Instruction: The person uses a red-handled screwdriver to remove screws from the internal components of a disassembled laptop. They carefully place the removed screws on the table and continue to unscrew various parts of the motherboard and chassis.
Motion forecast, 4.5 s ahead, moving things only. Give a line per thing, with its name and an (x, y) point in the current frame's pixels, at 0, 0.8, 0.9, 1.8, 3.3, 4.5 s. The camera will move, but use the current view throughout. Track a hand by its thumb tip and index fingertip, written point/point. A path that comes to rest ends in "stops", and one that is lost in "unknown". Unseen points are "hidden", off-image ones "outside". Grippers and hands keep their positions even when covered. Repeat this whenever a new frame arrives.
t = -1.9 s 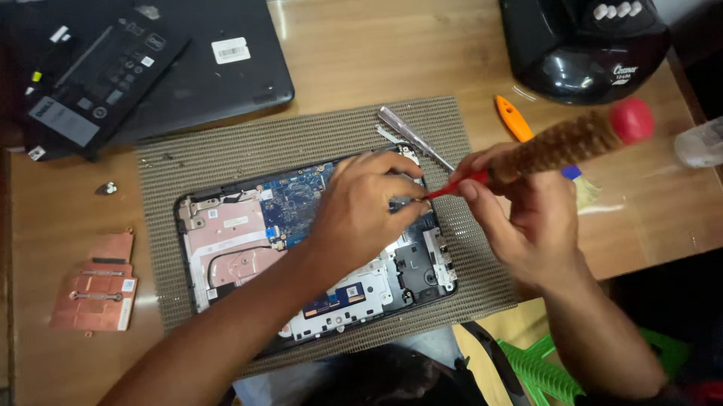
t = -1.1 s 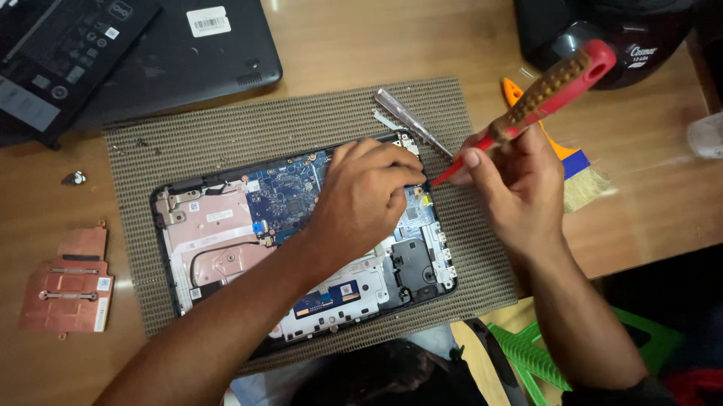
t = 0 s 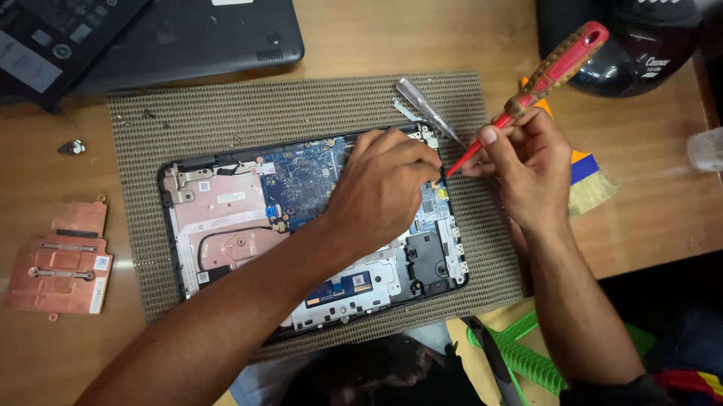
red-handled screwdriver: (524, 100) (520, 136) (517, 134) (543, 118) (550, 142) (536, 142)
left hand: (422, 184)/(437, 186) (441, 153)/(454, 151) (465, 129)/(472, 112) (597, 143)/(610, 44) (481, 185)/(492, 176) (474, 184)/(473, 188)
right hand: (493, 135)/(499, 129) (467, 175)/(471, 164) (467, 178)/(479, 173) (479, 170)/(489, 191) (566, 151)/(605, 93) (536, 174)/(531, 104)

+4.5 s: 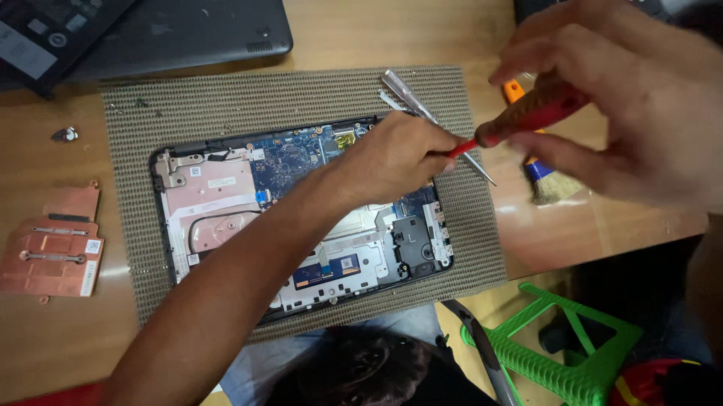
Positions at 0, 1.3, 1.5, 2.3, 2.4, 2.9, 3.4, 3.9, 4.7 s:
red-handled screwdriver: (511, 122) (482, 138) (495, 115) (492, 129) (485, 132) (478, 133) (467, 127) (488, 122) (499, 122)
left hand: (457, 169)/(457, 173) (455, 174)/(435, 181) (459, 173)/(450, 174) (437, 106)/(462, 52) (431, 79)/(456, 35) (415, 77)/(449, 52) (461, 165)/(445, 151) (467, 158)/(460, 153) (467, 157)/(467, 152)
right hand: (508, 147)/(501, 80) (509, 148)/(491, 131) (452, 144)/(501, 94) (478, 146)/(489, 118) (467, 130)/(534, 112) (487, 137)/(489, 126) (494, 143)/(479, 109) (478, 139)/(497, 100) (510, 130)/(494, 112)

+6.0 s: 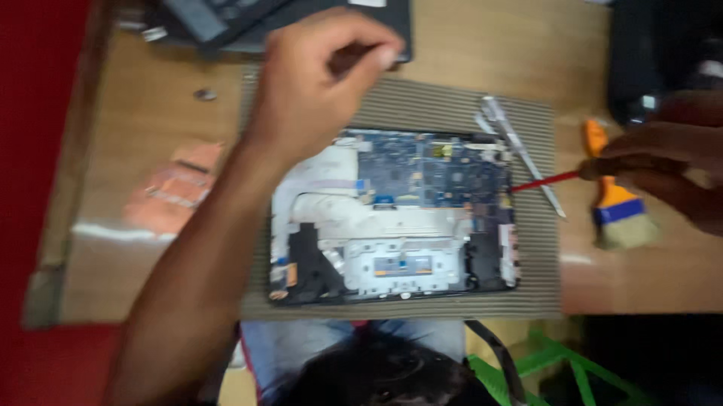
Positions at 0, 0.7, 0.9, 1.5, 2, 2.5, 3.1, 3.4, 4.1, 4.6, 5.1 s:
red-handled screwdriver: (599, 168) (594, 167) (596, 164) (592, 168) (594, 165) (596, 171) (595, 163) (635, 114) (420, 42) (424, 59) (490, 47)
left hand: (394, 58)/(403, 58) (387, 92)/(391, 90) (386, 97)/(391, 94) (381, 94)/(385, 93) (377, 89)/(381, 87) (395, 106)/(400, 95) (568, 186)/(560, 179) (580, 160)/(576, 149) (346, 35)/(345, 29) (338, 38)/(342, 41) (360, 96)/(369, 75)
right hand: (613, 178)/(592, 159) (596, 186)/(577, 176) (592, 190)/(597, 159) (603, 186)/(598, 155) (602, 187)/(604, 163) (622, 183)/(606, 166) (590, 179)/(602, 161) (626, 181)/(672, 46) (355, 113)/(355, 99) (355, 120)/(352, 106) (392, 106)/(393, 87)

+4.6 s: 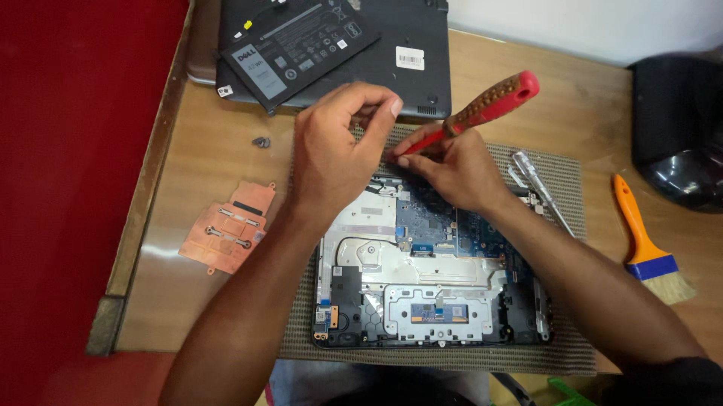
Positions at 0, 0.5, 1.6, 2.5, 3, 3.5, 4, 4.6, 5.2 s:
red-handled screwdriver: (465, 120) (531, 117) (629, 202) (683, 215) (665, 193) (659, 186) (683, 192) (662, 191) (601, 141)
left hand: (398, 108)/(401, 110) (409, 153)/(419, 135) (475, 211)/(482, 190) (397, 167)/(431, 165) (428, 232)/(448, 233) (404, 161)/(435, 165) (396, 162)/(427, 162) (377, 125)/(398, 119) (352, 111)/(372, 100)
right hand: (397, 170)/(395, 157) (436, 161)/(438, 144) (489, 212)/(495, 200) (563, 236)/(564, 226) (553, 220)/(550, 211) (552, 219)/(552, 205) (562, 224)/(561, 210) (552, 226)/(550, 213) (498, 191)/(493, 181)

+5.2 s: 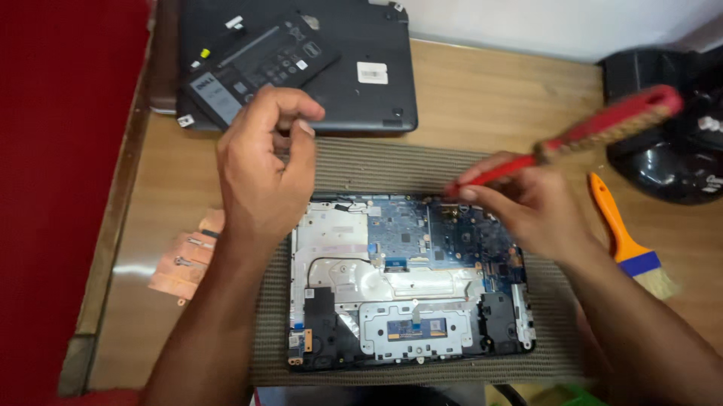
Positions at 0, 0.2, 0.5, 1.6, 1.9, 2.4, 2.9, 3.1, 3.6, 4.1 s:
red-handled screwdriver: (559, 145) (464, 118) (432, 114) (591, 170) (620, 169) (667, 148) (655, 164) (641, 185) (643, 193) (619, 187)
copper heatsink plate: (188, 259) (188, 259) (188, 259) (188, 259) (219, 247) (208, 245) (189, 252) (191, 247) (496, 241) (477, 236)
left hand: (302, 135)/(321, 123) (340, 167)/(348, 153) (352, 181)/(354, 171) (223, 208)/(205, 217) (225, 276)/(218, 248) (244, 277)/(216, 225) (206, 282)/(178, 218) (209, 264)/(195, 223) (507, 292)/(484, 268) (468, 276)/(468, 258)
right hand: (465, 201)/(459, 190) (389, 183)/(390, 171) (362, 176)/(361, 164) (571, 187)/(565, 195) (575, 189)/(574, 196) (581, 193)/(578, 200) (574, 219)/(568, 220) (568, 241)/(558, 241) (570, 233)/(553, 235) (559, 240)/(545, 237)

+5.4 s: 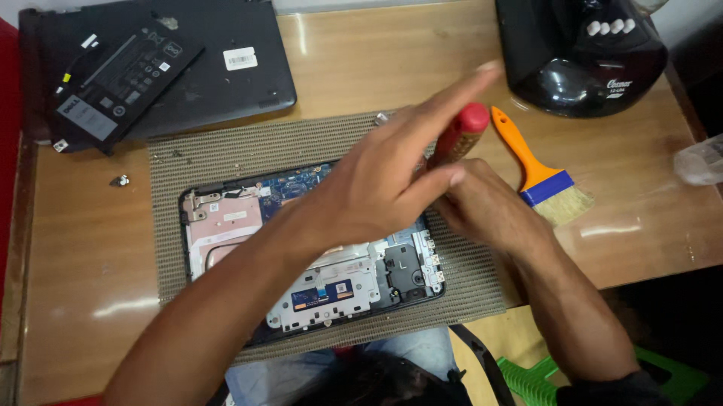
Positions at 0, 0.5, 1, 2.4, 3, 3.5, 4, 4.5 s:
red-handled screwdriver: (454, 144) (452, 145) (447, 138) (457, 138) (465, 140) (461, 131) (457, 125) (452, 125)
left hand: (453, 180)/(482, 91) (502, 180)/(476, 109) (491, 157)/(482, 94) (499, 170)/(478, 96) (472, 151)/(528, 89) (473, 134)/(522, 87) (463, 141)/(509, 76) (495, 143)/(478, 92)
right hand: (433, 195)/(427, 200) (431, 191)/(447, 189) (427, 190)/(441, 194) (429, 188)/(437, 190) (437, 187)/(441, 181) (431, 192)/(438, 178) (434, 193)/(442, 193) (417, 196)/(421, 189)

